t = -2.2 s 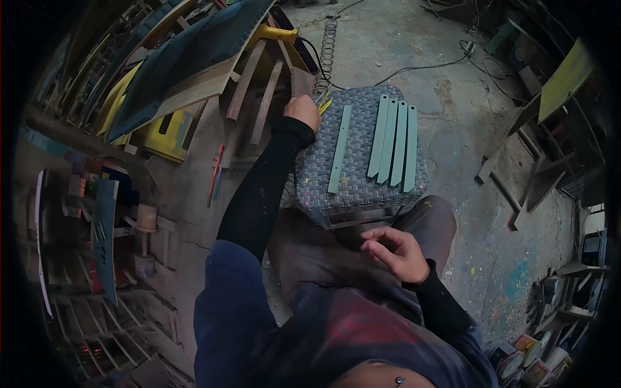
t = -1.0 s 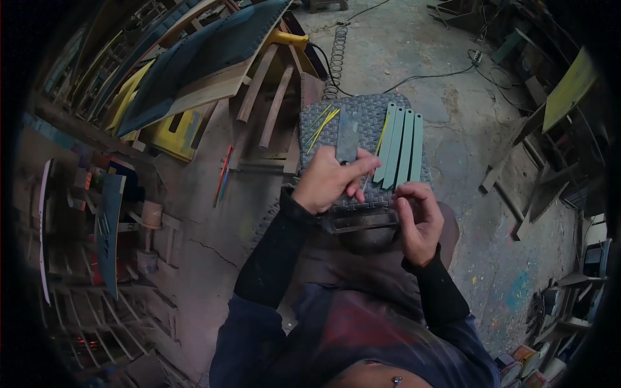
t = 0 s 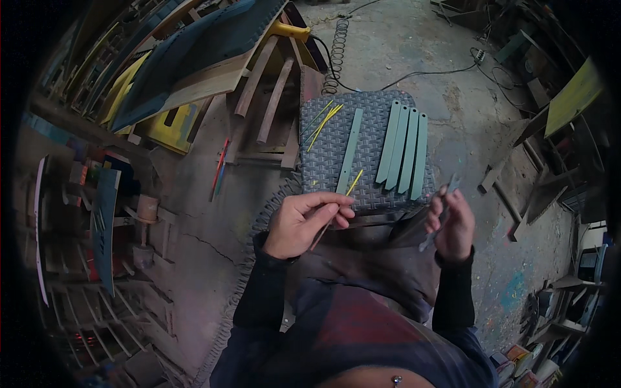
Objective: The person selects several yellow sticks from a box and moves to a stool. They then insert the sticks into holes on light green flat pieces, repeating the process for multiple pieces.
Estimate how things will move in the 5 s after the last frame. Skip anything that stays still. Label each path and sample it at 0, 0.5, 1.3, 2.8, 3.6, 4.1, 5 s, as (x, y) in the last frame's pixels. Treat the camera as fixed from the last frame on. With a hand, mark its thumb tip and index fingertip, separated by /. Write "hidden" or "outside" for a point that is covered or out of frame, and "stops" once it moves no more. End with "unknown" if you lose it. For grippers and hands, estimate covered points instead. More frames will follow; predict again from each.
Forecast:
flat metal wrench: (440, 211) (375, 270) (375, 267) (379, 260) (378, 259) (387, 228) (393, 89)
thin yellow-tipped stick: (337, 209) (325, 132) (335, 124) (349, 127) (351, 127) (345, 128) (353, 131)
left hand: (337, 210)/(349, 195) (327, 132)/(333, 126) (339, 129)/(343, 119) (349, 137)/(354, 126) (350, 136)/(355, 129) (347, 138)/(352, 131) (351, 140)/(355, 135)
right hand: (454, 195)/(444, 193) (374, 260)/(372, 256) (374, 259)/(372, 254) (380, 255)/(376, 254) (381, 259)/(374, 249) (391, 240)/(386, 222) (407, 122)/(401, 95)

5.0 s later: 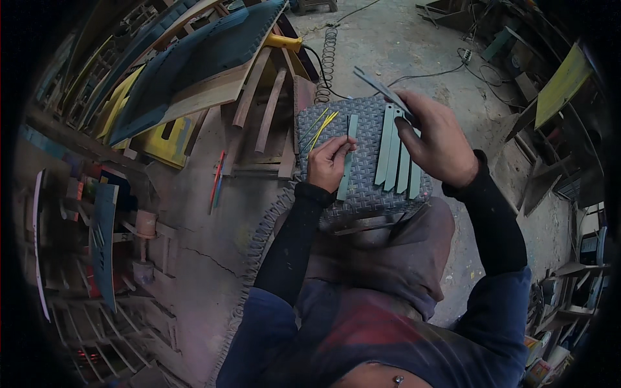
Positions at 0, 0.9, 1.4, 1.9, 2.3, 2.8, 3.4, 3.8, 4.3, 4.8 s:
flat metal wrench: (386, 93) (357, 105) (346, 112) (348, 114) (349, 114) (346, 115) (347, 114) (366, 119) (372, 108) (381, 69)
thin yellow-tipped stick: (348, 137) (349, 131) (350, 138) hidden hidden hidden hidden hidden (362, 139) (360, 140)
light green flat strip: (347, 161) (347, 161) (347, 161) (347, 161) (347, 161) (347, 161) (347, 161) (347, 161) (367, 145) (366, 144)
left hand: (347, 145)/(351, 141) (346, 145)/(350, 142) (349, 144)/(353, 138) (313, 137)/(301, 128) (323, 133)/(319, 133) (327, 131)/(315, 116) (324, 128)/(317, 116) (333, 133)/(329, 122) (361, 150)/(364, 144) (361, 150)/(364, 146)
right hand: (401, 124)/(394, 99) (383, 109)/(377, 98) (354, 123)/(357, 115) (347, 127)/(352, 124) (347, 125)/(351, 123) (344, 127)/(347, 124) (350, 128)/(352, 123) (363, 132)/(363, 130) (396, 104)/(398, 109) (406, 81)/(408, 91)

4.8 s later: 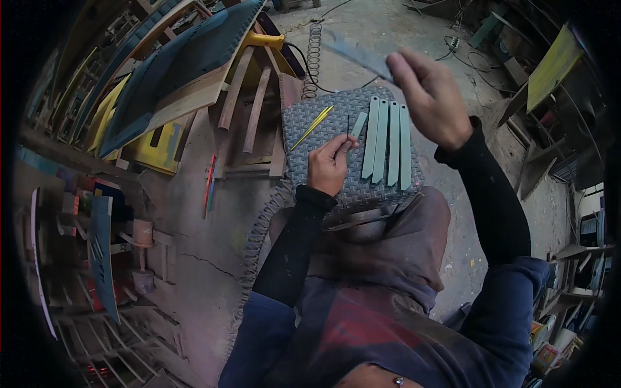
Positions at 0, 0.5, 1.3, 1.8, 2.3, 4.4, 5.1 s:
flat metal wrench: (363, 58) (383, 41) (348, 111) (404, 40) (429, 105) (431, 160) (434, 162)
thin yellow-tipped stick: (348, 134) (349, 134) (349, 135) (349, 133) (345, 131) (301, 100) (284, 157)
light green flat strip: (353, 137) (354, 136) (354, 135) (354, 136) (353, 141) (321, 132) (322, 176)
left hand: (349, 144)/(353, 140) (348, 144)/(353, 140) (349, 143)/(352, 139) (349, 143)/(354, 139) (348, 145)/(350, 138) (307, 107)/(311, 102) (289, 156)/(290, 154)
right hand: (390, 69)/(392, 80) (397, 59)/(397, 75) (375, 89)/(381, 100) (400, 68)/(395, 88) (446, 112)/(431, 129) (417, 177)/(416, 174) (420, 181)/(418, 176)

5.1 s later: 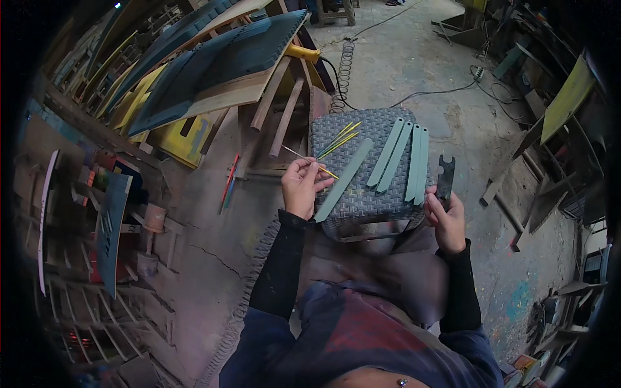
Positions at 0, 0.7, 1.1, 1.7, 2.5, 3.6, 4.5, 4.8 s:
flat metal wrench: (445, 180) (442, 184) (445, 192) (447, 198) (455, 209) (334, 151) (386, 113) (394, 133)
thin yellow-tipped stick: (310, 162) (300, 107) (311, 116) (314, 114) (319, 109) (332, 189) stops
light green flat strip: (343, 180) (322, 125) (328, 131) (331, 127) (351, 126) (334, 203) stops
left hand: (315, 162)/(315, 160) (300, 106)/(303, 103) (309, 112)/(311, 112) (316, 119)/(309, 126) (329, 123)/(328, 123) (330, 198)/(333, 196) stops
right hand: (431, 197)/(430, 192) (429, 199)/(427, 195) (431, 206)/(430, 203) (434, 212)/(433, 208) (450, 217)/(440, 216) (370, 166)/(365, 161) (380, 157)/(379, 162) (409, 156)/(401, 161)

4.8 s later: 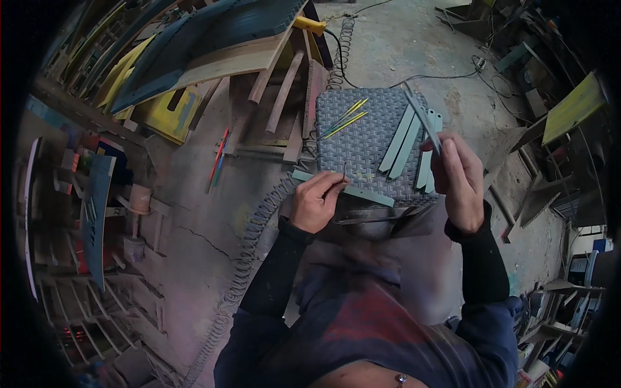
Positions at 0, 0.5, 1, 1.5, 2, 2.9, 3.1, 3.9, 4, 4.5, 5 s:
flat metal wrench: (424, 121) (474, 177) (478, 188) (466, 178) (465, 191) (467, 188) (462, 192) (459, 188) (454, 188) (458, 193) (462, 186)
thin yellow-tipped stick: (344, 175) (322, 112) (324, 133) (175, 200) (205, 24) (153, 84) (174, 48) hidden hidden hidden hidden
light green flat strip: (345, 189) (359, 142) (362, 158) (230, 185) (250, 51) (198, 78) (220, 42) stops
left hand: (341, 183)/(343, 180) (335, 130)/(336, 128) (338, 147)/(337, 140) (192, 201)/(194, 191) (214, 38)/(221, 33) (157, 79)/(163, 79) (183, 41)/(187, 40) (323, 112)/(322, 109) (331, 121)/(329, 116) (330, 120)/(326, 121) (384, 155)/(381, 152)
right hand: (440, 148)/(427, 152) (474, 195)/(465, 190) (475, 205)/(465, 194) (466, 192)/(453, 182) (465, 206)/(454, 197) (465, 203)/(455, 195) (461, 207)/(452, 197) (456, 205)/(450, 194) (451, 206)/(446, 194) (454, 211)/(449, 200) (463, 201)/(448, 191)

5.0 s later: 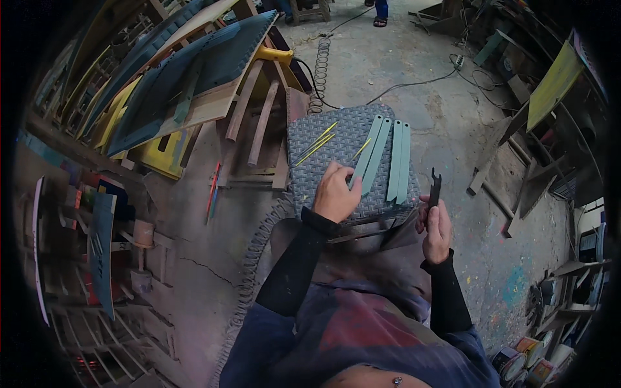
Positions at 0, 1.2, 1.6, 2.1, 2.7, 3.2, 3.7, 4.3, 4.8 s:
flat metal wrench: (435, 192) (436, 203) (430, 198) (393, 216) (370, 239) (395, 229) (401, 224) (387, 177) (310, 163)
light green flat strip: (366, 153) (357, 158) (319, 194) (319, 196) (319, 196) (319, 196) (319, 196) (323, 189) (323, 191)
thin yellow-tipped stick: (355, 155) (341, 170) (292, 214) (323, 224) (336, 238) (305, 169) (306, 167) (319, 170) (319, 175)
left hand: (353, 173)/(350, 171) (339, 193)/(336, 184) (292, 231)/(289, 221) (309, 247)/(315, 240) (331, 242)/(337, 233) (308, 173)/(309, 163) (310, 175)/(310, 165) (315, 182)/(319, 177) (316, 182)/(320, 177)
right hand: (436, 207)/(421, 200) (436, 217)/(424, 209) (432, 212)/(419, 203) (374, 229)/(373, 217) (353, 249)/(352, 246) (381, 239)/(376, 233) (386, 235)/(381, 231) (397, 187)/(385, 191) (337, 141)/(345, 145)

